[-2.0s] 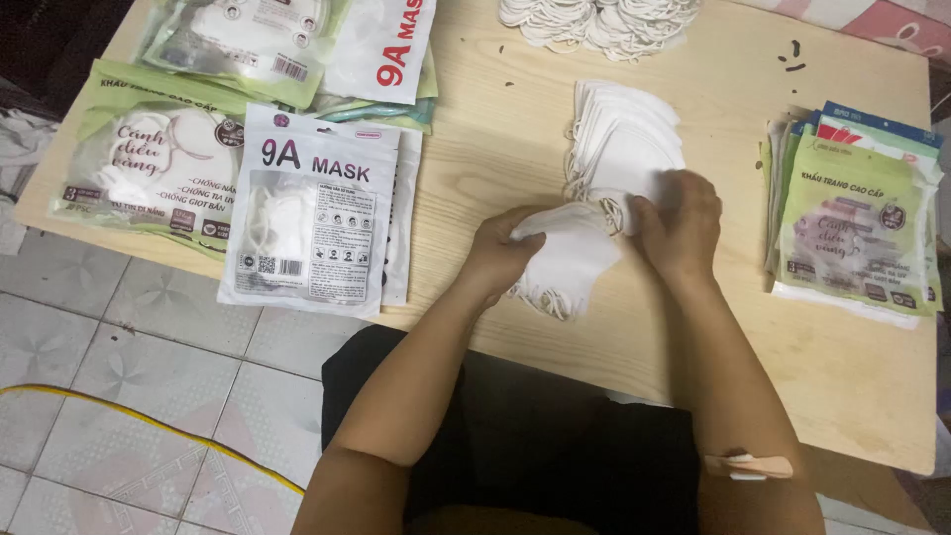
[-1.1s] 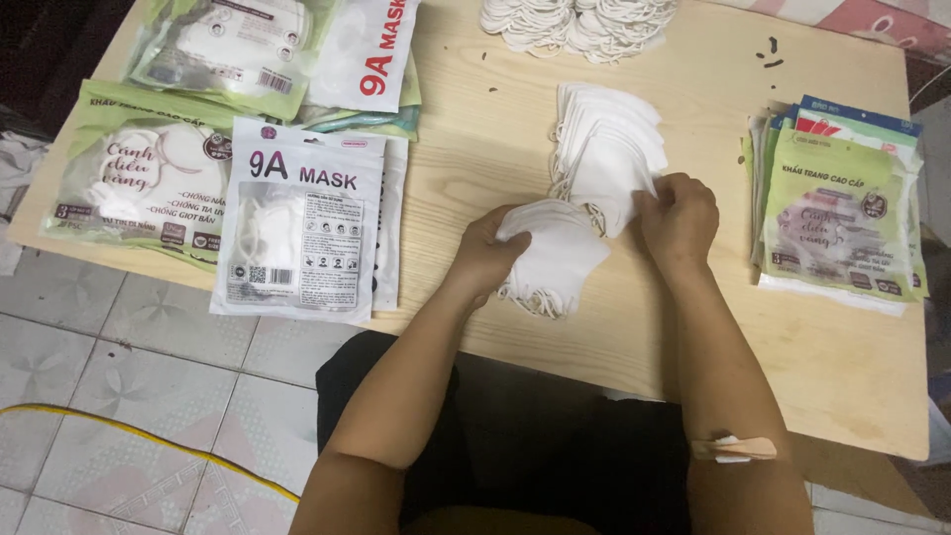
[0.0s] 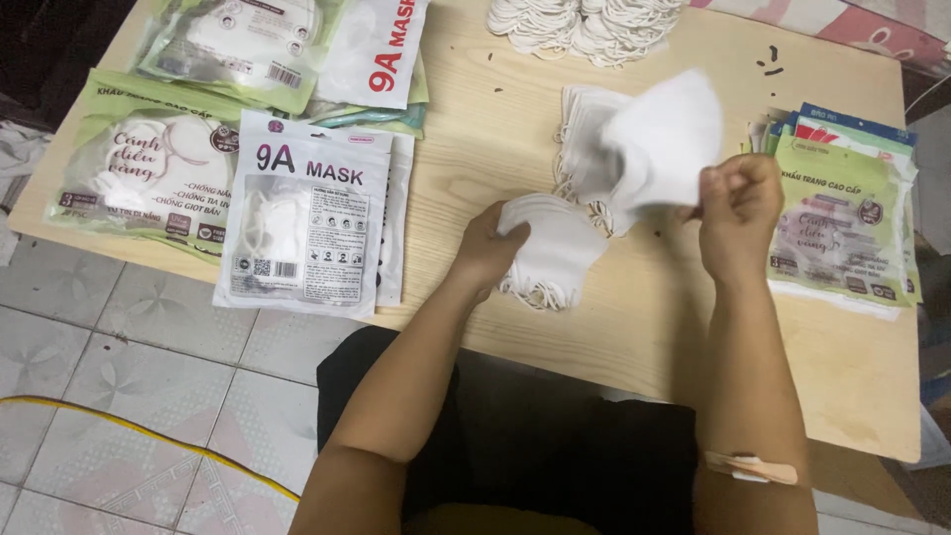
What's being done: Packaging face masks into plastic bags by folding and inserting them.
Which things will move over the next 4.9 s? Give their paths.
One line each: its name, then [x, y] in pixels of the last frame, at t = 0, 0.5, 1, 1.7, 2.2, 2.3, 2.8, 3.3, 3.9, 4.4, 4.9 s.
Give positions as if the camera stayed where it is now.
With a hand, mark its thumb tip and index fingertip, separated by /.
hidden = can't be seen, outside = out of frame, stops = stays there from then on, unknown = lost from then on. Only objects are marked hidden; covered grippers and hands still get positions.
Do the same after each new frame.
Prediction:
stack of white folded face masks: [553, 245] [550, 246] [597, 247] [596, 249] [592, 262] [594, 263] [564, 252] [590, 236] [541, 276] [540, 280] [544, 283]
left hand: [531, 222]/[521, 204] [529, 228]/[498, 179] [529, 207]/[529, 185] [565, 236]/[541, 194] [549, 211]/[538, 186] [519, 204]/[533, 212] [545, 239]/[546, 219] [547, 213]/[521, 181] [506, 198]/[539, 225] [510, 197]/[539, 229] [521, 195]/[550, 229]
right hand: [711, 169]/[721, 171] [609, 242]/[600, 219] [627, 277]/[625, 257] [576, 293]/[616, 236] [584, 288]/[594, 263] [606, 269]/[612, 247] [649, 246]/[639, 211] [605, 252]/[616, 230] [570, 305]/[563, 274] [571, 284]/[564, 262] [572, 284]/[560, 269]

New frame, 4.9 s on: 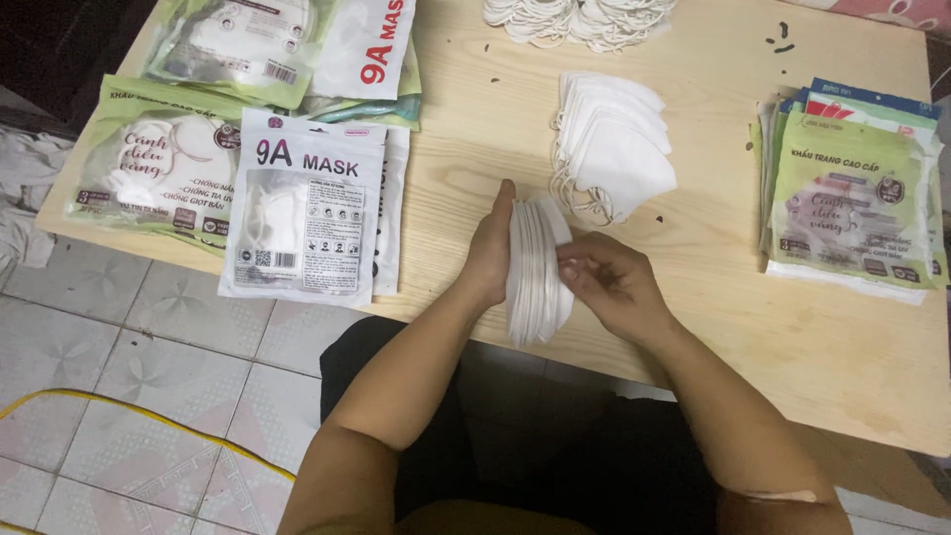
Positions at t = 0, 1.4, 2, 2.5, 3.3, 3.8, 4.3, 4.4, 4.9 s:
stack of white folded face masks: [535, 269] [525, 265] [526, 264] [497, 253] [530, 262] [538, 264] stops
small bunch of white folded face masks: hidden [552, 258] [558, 259] [633, 201] [629, 172] stops
left hand: [510, 181]/[543, 216] [506, 185]/[556, 208] [490, 192]/[547, 208] [489, 194]/[544, 204] [499, 189]/[517, 206] [503, 190]/[523, 219] [502, 185]/[521, 212] stops
right hand: [561, 268]/[549, 253] [578, 246]/[566, 238] [560, 269]/[551, 229] [673, 217]/[671, 175] [544, 271]/[551, 240] [553, 270]/[557, 237] [547, 269]/[553, 237] [550, 264]/[555, 236] [563, 260]/[558, 231]

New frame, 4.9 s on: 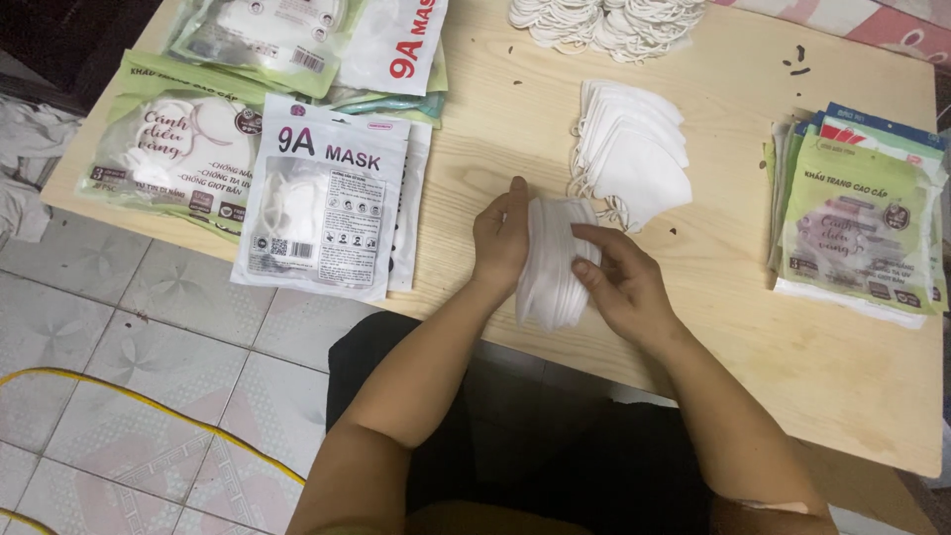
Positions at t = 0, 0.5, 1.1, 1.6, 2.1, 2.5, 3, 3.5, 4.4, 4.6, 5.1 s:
stack of white folded face masks: [553, 262] [553, 263] [555, 265] [556, 265] [556, 271] [603, 200] [597, 233] [589, 246] [470, 149] [435, 135] [452, 152]
green plastic mask bag: [860, 221] [860, 221] [860, 221] [860, 221] [860, 221] [860, 221] [860, 221] [860, 221] [844, 145] [675, 180] [600, 190]
left hand: [518, 185]/[534, 211] [521, 183]/[537, 209] [525, 187]/[540, 209] [526, 186]/[543, 209] [551, 188]/[547, 214] [596, 207]/[546, 198] [577, 269]/[574, 208] [571, 270]/[567, 223] [494, 186]/[476, 155] [466, 165]/[457, 167] [478, 174]/[470, 177]
right hand: [578, 261]/[575, 232] [574, 266]/[573, 236] [587, 251]/[573, 230] [587, 253]/[574, 227] [563, 267]/[597, 200] [637, 234]/[670, 191] [593, 264]/[628, 196] [595, 270]/[615, 216] [797, 245]/[792, 240] [644, 265]/[640, 250] [673, 250]/[676, 235]

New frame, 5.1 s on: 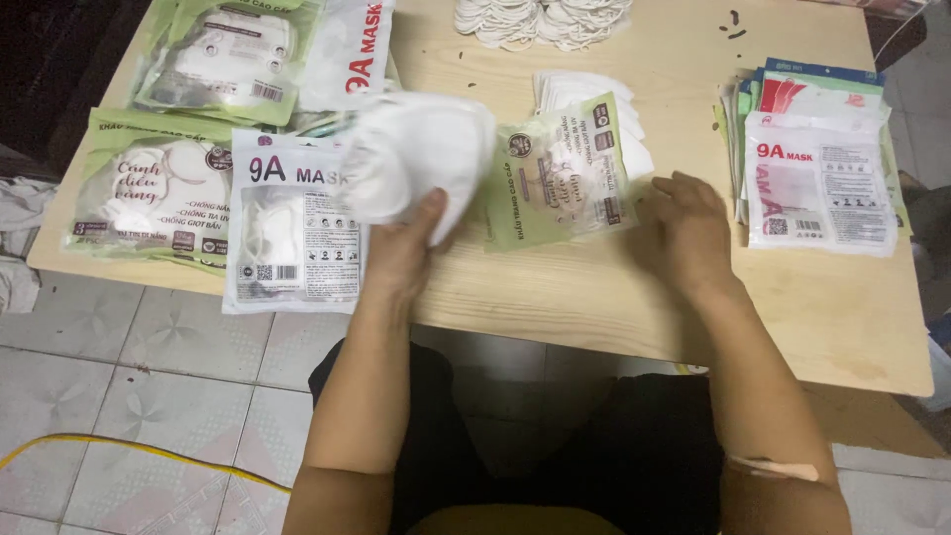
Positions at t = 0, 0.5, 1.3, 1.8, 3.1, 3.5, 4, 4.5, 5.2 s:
stack of white folded face masks: [416, 160] [579, 260] [641, 190] [687, 173] [579, 244] [571, 257] [572, 263] [534, 260] [506, 249]
green plastic mask bag: [562, 175] [562, 175] [535, 176] [480, 194] [498, 223] [502, 225] [513, 244] [525, 250] [529, 250]
left hand: [444, 177]/[438, 181] [563, 289]/[563, 248] [481, 183]/[481, 181] [537, 254]/[541, 249] [538, 244]/[533, 230] [537, 238]/[531, 220] [555, 254]/[560, 228] [568, 258]/[573, 234] [589, 285]/[570, 255]
right hand: [647, 224]/[647, 209] [576, 276]/[569, 244] [641, 204]/[651, 184] [688, 186]/[704, 166] [574, 255]/[575, 238] [559, 265]/[565, 243] [568, 235]/[570, 232] [558, 264]/[553, 223] [595, 251]/[584, 248]

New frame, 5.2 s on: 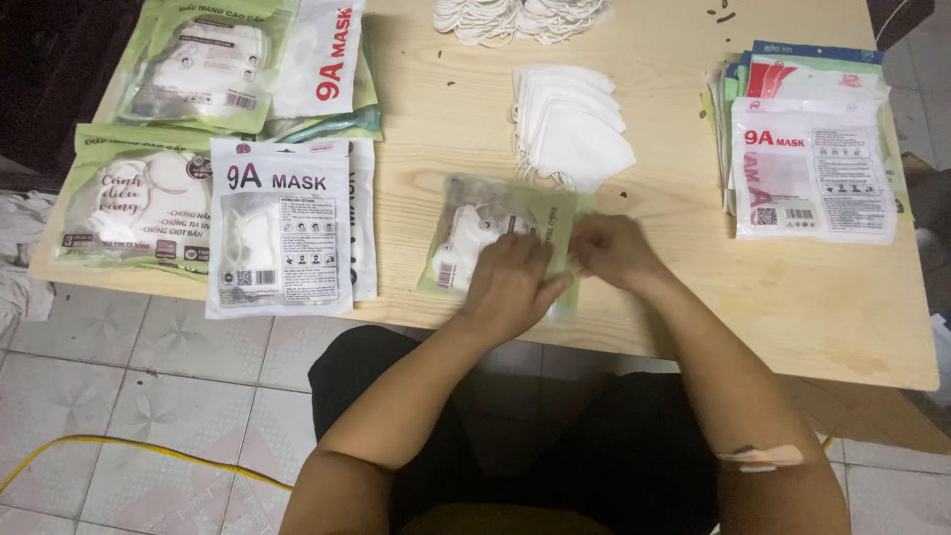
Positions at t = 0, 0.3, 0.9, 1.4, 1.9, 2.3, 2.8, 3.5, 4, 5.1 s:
stack of white folded face masks: [487, 245] [483, 236] [487, 231] [483, 235] [476, 243] [476, 245] [471, 244] [452, 145] [326, 20] [301, 43]
green plastic mask bag: [505, 245] [507, 239] [508, 236] [507, 238] [499, 249] [496, 251] [499, 252] [441, 133] [326, 7] [304, 30]
left hand: [568, 279]/[550, 249] [575, 337]/[546, 274] [566, 339]/[546, 280] [556, 346]/[538, 283] [546, 350]/[545, 277] [546, 347]/[539, 281] [520, 290]/[521, 247] [262, 159]/[248, 106] [243, 123]/[221, 53] [272, 248]/[226, 232]
right hand: [578, 244]/[567, 242] [569, 245]/[547, 237] [572, 263]/[540, 256] [558, 316]/[552, 316] [590, 248]/[603, 214] [582, 235]/[612, 197] [568, 234]/[586, 195] [521, 159]/[524, 136] [381, 28]/[391, 26] [347, 215]/[377, 199]

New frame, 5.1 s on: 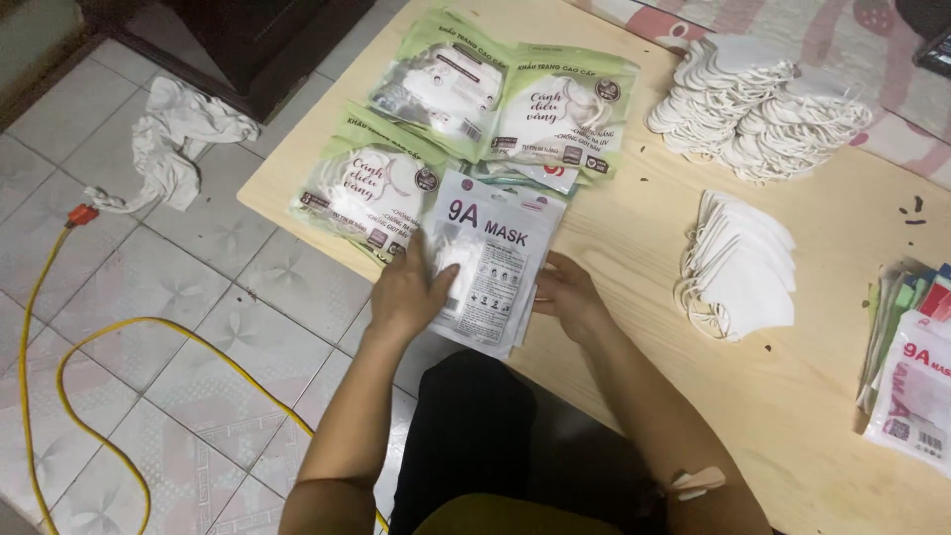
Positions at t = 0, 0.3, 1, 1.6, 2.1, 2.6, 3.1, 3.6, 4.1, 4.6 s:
white 9A mask pack with black printed label: [487, 260] [512, 279] [425, 64] [448, 68] [485, 76] stops
white 9A mask pack with purple lettering: [535, 290] [554, 244] [613, 104] [575, 94] [609, 108] stops
left hand: [456, 271]/[417, 238] [473, 282]/[438, 251] [374, 71]/[375, 64] [393, 33]/[352, 13] [641, 383]/[656, 348] [688, 334]/[689, 320] [664, 306]/[658, 291] [671, 302]/[666, 291] [673, 304]/[669, 293] [675, 293]/[666, 280]
right hand: [527, 269]/[543, 257] [530, 276]/[541, 264] [658, 123]/[664, 98] [629, 115]/[664, 90] [797, 324]/[807, 311] [752, 305]/[784, 282] [780, 307]/[795, 304] [762, 314]/[786, 291] [759, 314]/[780, 293] [776, 305]/[783, 301]

